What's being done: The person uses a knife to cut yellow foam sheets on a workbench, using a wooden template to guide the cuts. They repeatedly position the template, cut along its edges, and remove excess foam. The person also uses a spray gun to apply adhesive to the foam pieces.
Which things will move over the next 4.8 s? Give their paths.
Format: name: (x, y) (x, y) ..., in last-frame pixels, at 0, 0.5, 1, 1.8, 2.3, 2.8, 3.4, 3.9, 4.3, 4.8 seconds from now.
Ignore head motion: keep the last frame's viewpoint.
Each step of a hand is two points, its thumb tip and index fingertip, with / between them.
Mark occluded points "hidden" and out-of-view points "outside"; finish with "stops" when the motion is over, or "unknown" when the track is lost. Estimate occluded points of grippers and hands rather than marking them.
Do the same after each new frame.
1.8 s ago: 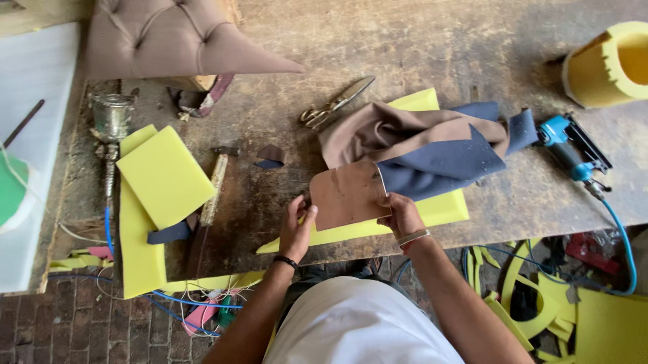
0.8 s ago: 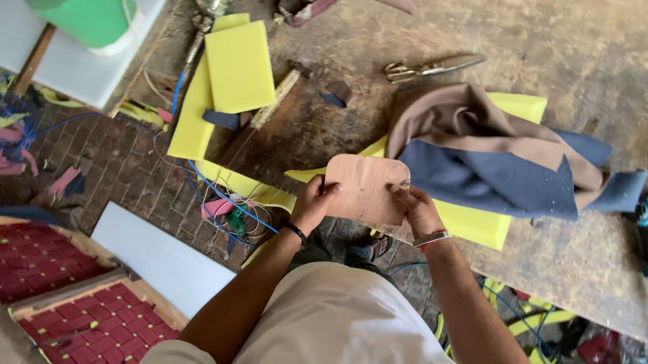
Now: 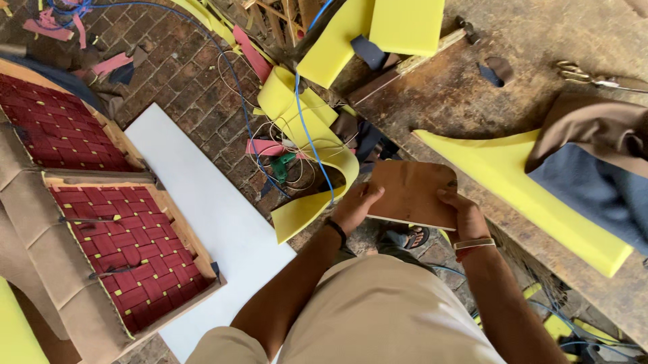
plain plywood template: (412, 193) (365, 170) (436, 86) hidden hidden hidden (464, 86) stops
long flexible yellow foam strip: (316, 142) (316, 142) (316, 142) (316, 142) (331, 157) (318, 165) (303, 139) (300, 210) (229, 349) (141, 339)
left hand: (380, 189)/(379, 191) (290, 209)/(301, 203) (282, 214)/(290, 214) (316, 234)/(318, 232) (324, 234)/(328, 236) (313, 203)/(286, 180) (302, 179)/(283, 150) (260, 261)/(255, 227) outside outside
right hand: (442, 192)/(436, 186) (372, 175)/(370, 170) (420, 103)/(411, 115) (346, 187)/(332, 180) (333, 176)/(336, 173) (323, 167)/(325, 174) (287, 163)/(291, 163) (344, 171)/(348, 185) (303, 193)/(292, 194) outside

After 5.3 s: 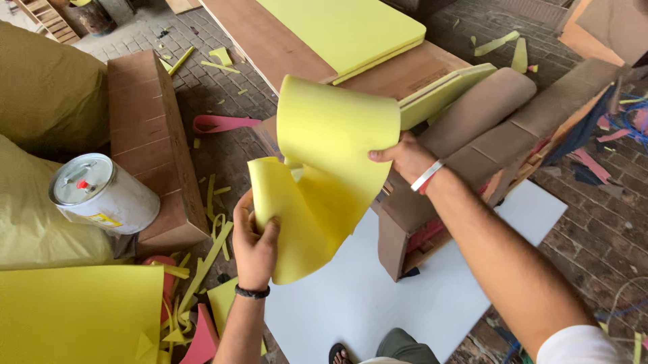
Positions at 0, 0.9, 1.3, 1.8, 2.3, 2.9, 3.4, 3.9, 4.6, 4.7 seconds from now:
long flexible yellow foam strip: (326, 167) (347, 93) (365, 75) (365, 75) (365, 75) hidden hidden hidden hidden hidden
left hand: (276, 220)/(257, 190) (312, 107)/(296, 102) (315, 139)/(315, 142) (315, 135)/(320, 138) (373, 186)/(379, 192) (490, 339)/(495, 347) outside outside outside outside
right hand: (371, 153)/(363, 132) (380, 68)/(382, 75) (373, 114)/(373, 118) (375, 138)/(372, 141) (425, 250)/(421, 250) outside outside outside outside outside

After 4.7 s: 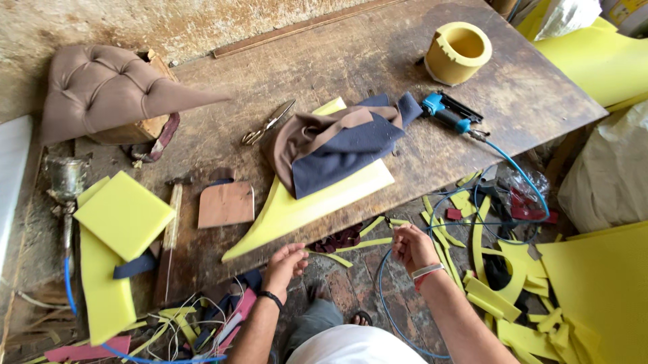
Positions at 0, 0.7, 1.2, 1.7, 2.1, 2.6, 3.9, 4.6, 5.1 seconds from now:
plain plywood template: (226, 204) (226, 204) (226, 204) (226, 204) (226, 204) (226, 204) (235, 212) (241, 177) (279, 179)
yellow foam cylinder container: (458, 54) (458, 54) (460, 55) (477, 73) (480, 85) (450, 56) hidden hidden hidden
dark-handled pincers: hidden hidden (476, 7) (476, 7) (475, 12) (412, 7) (224, 172) (239, 144) (287, 163)
left hand: (300, 254)/(303, 248) (347, 197)/(342, 177) (374, 134)/(372, 133) (430, 91)/(421, 76) (429, 86)/(427, 62) (363, 104)/(360, 104) (231, 220)/(195, 209) (231, 187)/(223, 185) (255, 165)/(249, 182)
right hand: (398, 228)/(404, 233) (408, 166)/(408, 163) (448, 87)/(455, 76) (466, 104)/(472, 94) (477, 111)/(481, 102) (441, 79)/(444, 60) (291, 226)/(283, 204) (304, 207)/(297, 208) (346, 224)/(340, 218)

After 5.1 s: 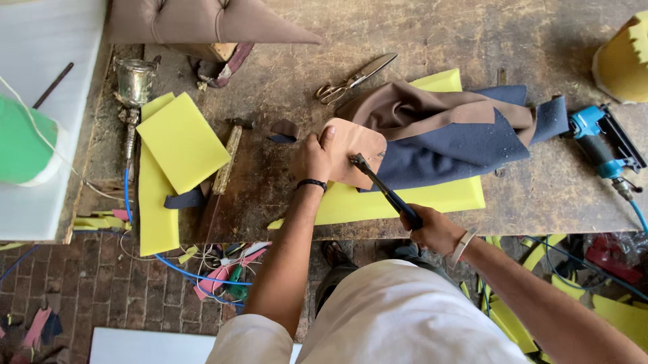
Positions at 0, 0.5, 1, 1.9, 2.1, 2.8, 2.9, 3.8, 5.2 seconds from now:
plain plywood template: (354, 153) (469, 193) (605, 236) outside (591, 219) (542, 211) (543, 207) (340, 178) (174, 139)
small rectangular yellow foam pad: (183, 143) (183, 143) (183, 143) (183, 143) (183, 143) (183, 143) (183, 143) (183, 143) (172, 135)
dark-handled pincers: (387, 192) (587, 321) outside outside outside outside outside (438, 124) (350, 7)
left hand: (332, 129)/(319, 142) (445, 152)/(420, 159) (556, 196)/(518, 192) (571, 207)/(535, 194) (544, 176)/(514, 173) (498, 162)/(489, 171) (494, 159)/(491, 172) (291, 184)/(300, 190) (177, 161)/(177, 170)
right hand: (414, 239)/(410, 230) (519, 334)/(533, 338) outside/(529, 340) (570, 341)/(563, 332) (534, 342)/(547, 334) outside (565, 354)/(578, 343) (430, 164)/(422, 157) (372, 47)/(376, 31)

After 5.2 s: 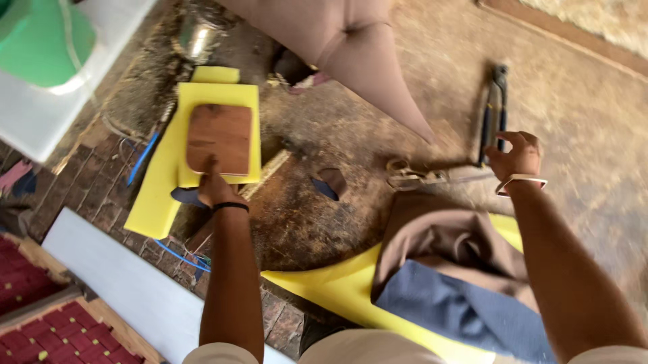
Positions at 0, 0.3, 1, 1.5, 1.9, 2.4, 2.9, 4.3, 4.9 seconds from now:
plain plywood template: (220, 140) (247, 178) (393, 269) (389, 290) (460, 331) (473, 339) (492, 336) (576, 276) (576, 276)
small rectangular yellow foam pad: (221, 126) (282, 157) (460, 275) (435, 307) (493, 352) (505, 363) (515, 350) stops
dark-handled pincers: (494, 113) (515, 125) (515, 125) (515, 125) hidden hidden hidden hidden hidden
brown and navy fabric piece: (461, 278) (485, 287) (457, 215) (474, 168) (459, 145) stops
metal spray gun with blue hose: (194, 49) (194, 49) (194, 49) (194, 49) (194, 49) (194, 49) (194, 49) (194, 49) (214, 55)
left hand: (211, 156)/(208, 159) (235, 202)/(234, 187) (369, 289)/(369, 250) (368, 299)/(367, 265) (445, 323)/(448, 306) (469, 335)/(454, 317) (475, 348)/(467, 308) (201, 180)/(201, 172) (195, 103)/(183, 89)
right hand: (483, 148)/(497, 133) (518, 302)/(547, 301) (466, 310)/(467, 295) (585, 244)/(580, 208) outside outside outside (272, 210)/(279, 199) (233, 190)/(242, 178)

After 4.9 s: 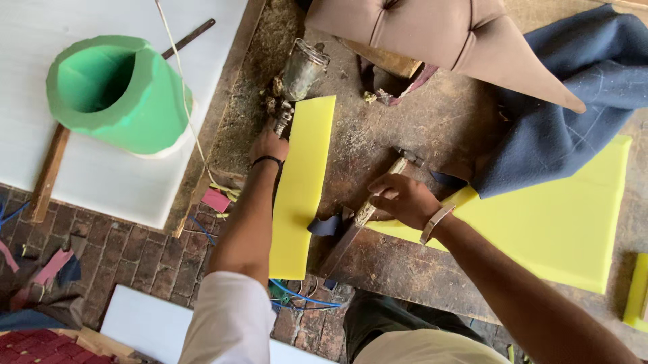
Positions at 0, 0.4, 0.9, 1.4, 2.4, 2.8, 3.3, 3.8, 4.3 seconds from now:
metal spray gun with blue hose: (297, 86) (277, 89) (510, 176) outside outside outside outside (507, 230) (238, 114)
left hand: (282, 135)/(265, 125) (279, 152)/(276, 153) (435, 265)/(427, 228) outside outside outside outside (456, 296)/(450, 280) (251, 185)/(256, 179)
right hand: (373, 201)/(372, 189) (393, 212)/(395, 201) (416, 226)/(453, 201) outside outside outside outside (454, 306)/(479, 253) (308, 255)/(303, 239)

